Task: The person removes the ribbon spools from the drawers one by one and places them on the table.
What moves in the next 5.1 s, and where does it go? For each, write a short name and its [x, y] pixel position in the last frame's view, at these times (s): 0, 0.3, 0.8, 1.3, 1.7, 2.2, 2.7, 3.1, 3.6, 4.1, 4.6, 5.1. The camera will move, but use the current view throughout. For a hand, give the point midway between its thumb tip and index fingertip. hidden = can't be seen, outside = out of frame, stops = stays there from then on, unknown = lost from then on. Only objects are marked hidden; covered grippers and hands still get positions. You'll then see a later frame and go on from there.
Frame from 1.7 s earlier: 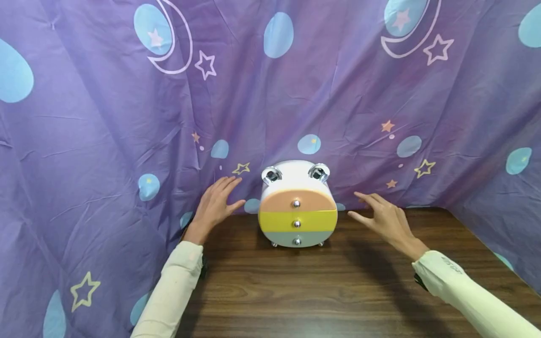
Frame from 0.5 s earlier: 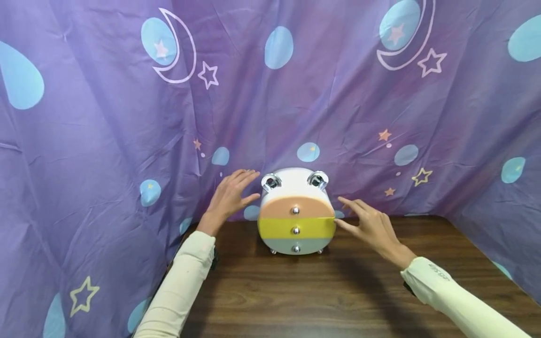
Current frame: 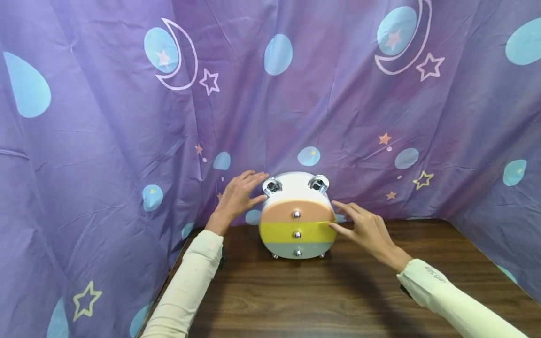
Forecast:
peach drawer with silver knob: [297, 212] [297, 212] [297, 212] [297, 212] [297, 212] [295, 213] [296, 214] [297, 215] [297, 218] [298, 221] [300, 225] [300, 227]
right hand: [338, 214] [333, 214] [322, 214] [310, 215] [307, 216] [304, 215] [305, 215] [305, 218] [306, 223] [308, 228] [309, 233] [308, 238]

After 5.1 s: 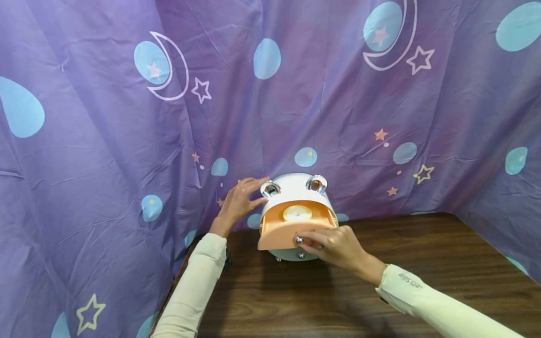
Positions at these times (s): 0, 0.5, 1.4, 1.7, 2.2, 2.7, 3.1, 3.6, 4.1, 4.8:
cream ribbon spool: [298, 214] [298, 214] [298, 214] [298, 214] [298, 214] [298, 214] [298, 214] [298, 214] [298, 214] [291, 224]
right hand: [306, 240] [307, 244] [309, 255] [309, 257] [308, 258] [306, 254] [308, 234] [312, 218] [308, 221] [305, 225]

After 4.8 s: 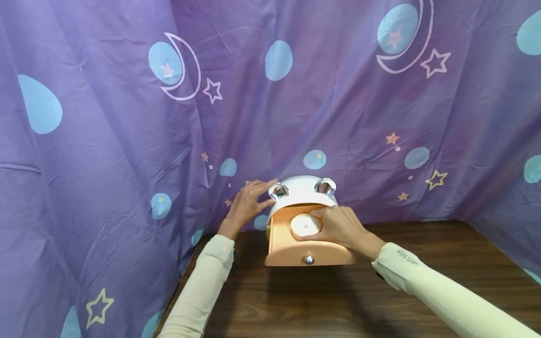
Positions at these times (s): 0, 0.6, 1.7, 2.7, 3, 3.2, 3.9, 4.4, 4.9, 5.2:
cream ribbon spool: [306, 226] [305, 224] [313, 219] [365, 206] [381, 210] [388, 214] [402, 232] [403, 246] [405, 256] [405, 256]
right hand: [313, 228] [308, 224] [318, 218] [371, 203] [386, 207] [394, 211] [404, 229] [406, 242] [406, 251] [406, 253]

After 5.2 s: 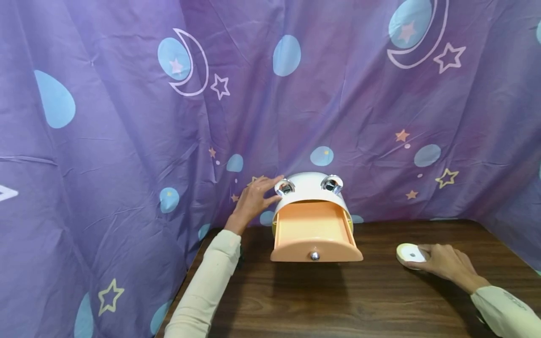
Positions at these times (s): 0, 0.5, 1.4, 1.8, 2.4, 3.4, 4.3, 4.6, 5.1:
right hand: [413, 252] [411, 254] [420, 238] [415, 229] [394, 220] [360, 226] [338, 243] [332, 249] [323, 260]

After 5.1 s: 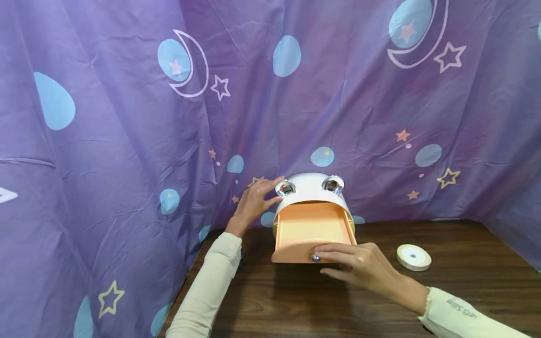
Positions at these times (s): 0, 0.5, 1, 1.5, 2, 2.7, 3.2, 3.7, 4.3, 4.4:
peach drawer with silver knob: [315, 237] [314, 237] [314, 235] [313, 229] [313, 225] [312, 219] stops
right hand: [325, 261] [321, 258] [322, 253] [320, 241] [319, 233] [319, 225] [319, 221] stops

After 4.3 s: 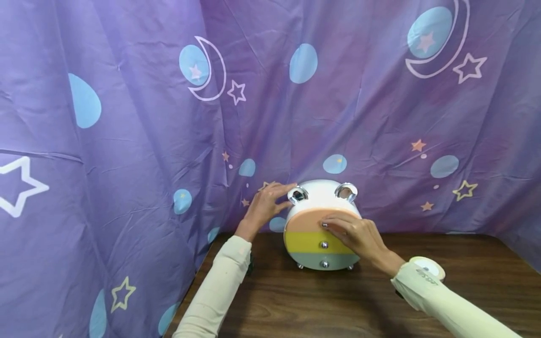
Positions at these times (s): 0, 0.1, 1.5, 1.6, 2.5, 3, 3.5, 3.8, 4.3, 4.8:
yellow drawer with silver knob: [323, 243] [323, 243] [324, 243] [325, 244] [326, 248] [329, 257] [331, 264] stops
right hand: [332, 224] [332, 224] [330, 243] [330, 243] [332, 250] [336, 263] [337, 273] [337, 276] stops

